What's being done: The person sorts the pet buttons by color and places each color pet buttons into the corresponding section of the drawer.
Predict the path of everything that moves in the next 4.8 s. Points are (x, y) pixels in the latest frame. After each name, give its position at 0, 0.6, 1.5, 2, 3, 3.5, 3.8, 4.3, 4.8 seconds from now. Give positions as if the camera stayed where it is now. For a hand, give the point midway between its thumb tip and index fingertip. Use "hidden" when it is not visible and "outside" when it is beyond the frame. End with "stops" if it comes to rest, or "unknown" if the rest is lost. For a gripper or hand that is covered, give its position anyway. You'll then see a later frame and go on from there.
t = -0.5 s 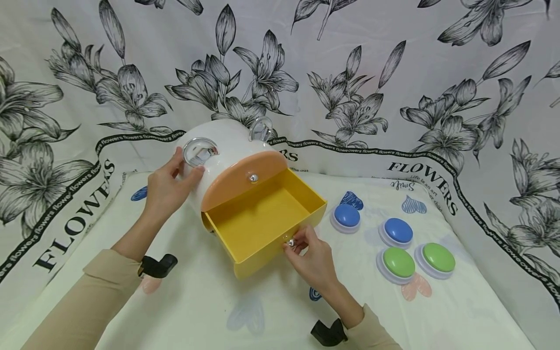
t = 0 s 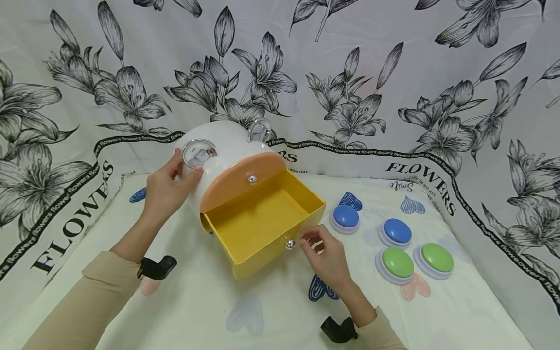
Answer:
blue pet button: (345, 219) (345, 219) (345, 218) (345, 218) (345, 200) (342, 184) (333, 179) (303, 189) (273, 206)
right hand: (296, 240) (337, 212) (345, 215) (343, 217) (344, 199) (341, 183) (332, 177) (300, 188) (268, 205)

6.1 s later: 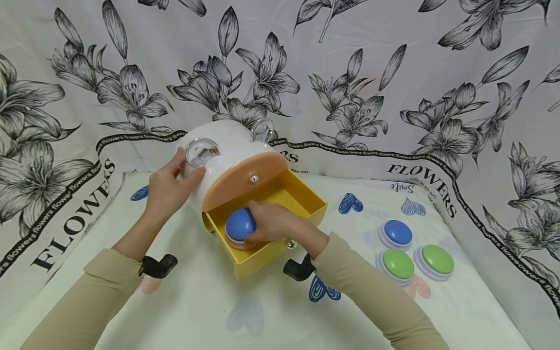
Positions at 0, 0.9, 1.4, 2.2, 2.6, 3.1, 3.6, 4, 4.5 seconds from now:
right hand: (237, 226) (245, 214) (279, 204) (370, 201) (392, 210) (396, 225) (396, 231) (395, 233) (396, 224)

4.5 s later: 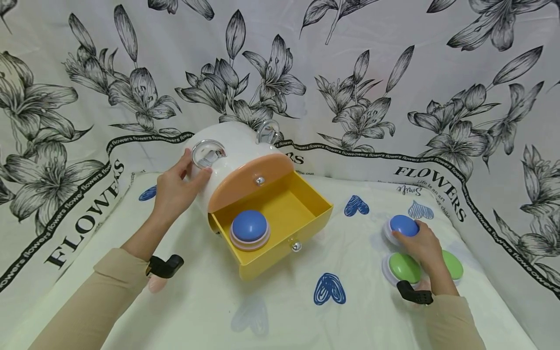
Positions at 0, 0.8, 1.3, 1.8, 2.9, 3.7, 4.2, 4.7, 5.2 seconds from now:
blue pet button: (403, 228) (385, 204) (365, 186) (338, 180) (290, 198) (282, 207) stops
right hand: (403, 227) (384, 200) (362, 182) (335, 177) (283, 196) (276, 206) (277, 206) (274, 202) (279, 196)

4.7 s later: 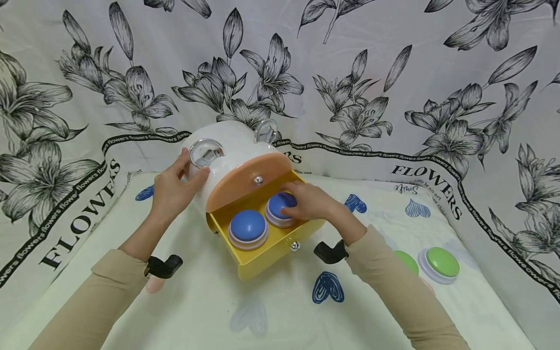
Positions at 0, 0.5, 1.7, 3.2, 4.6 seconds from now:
yellow drawer: (270, 227) (270, 227) (270, 227) (271, 227) (258, 213)
right hand: (272, 201) (278, 195) (303, 233) (287, 245) (266, 220)

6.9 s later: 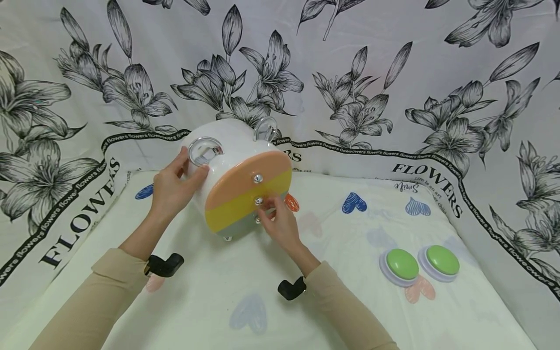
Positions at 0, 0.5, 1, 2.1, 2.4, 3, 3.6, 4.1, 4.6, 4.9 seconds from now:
gray-green drawer: (247, 225) (247, 225) (249, 222) (254, 222) (257, 222) (261, 226) (264, 230) (266, 233) stops
right hand: (253, 208) (252, 221) (251, 221) (256, 227) (260, 231) (269, 241) (276, 249) (279, 254) (283, 258) (285, 260)

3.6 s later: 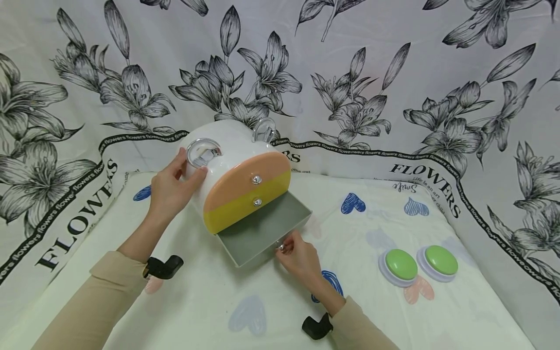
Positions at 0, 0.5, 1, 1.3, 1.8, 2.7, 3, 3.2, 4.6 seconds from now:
right hand: (275, 250) (278, 255) (282, 259) (284, 261) (286, 263) (316, 247) (352, 238) (376, 239) (400, 267)

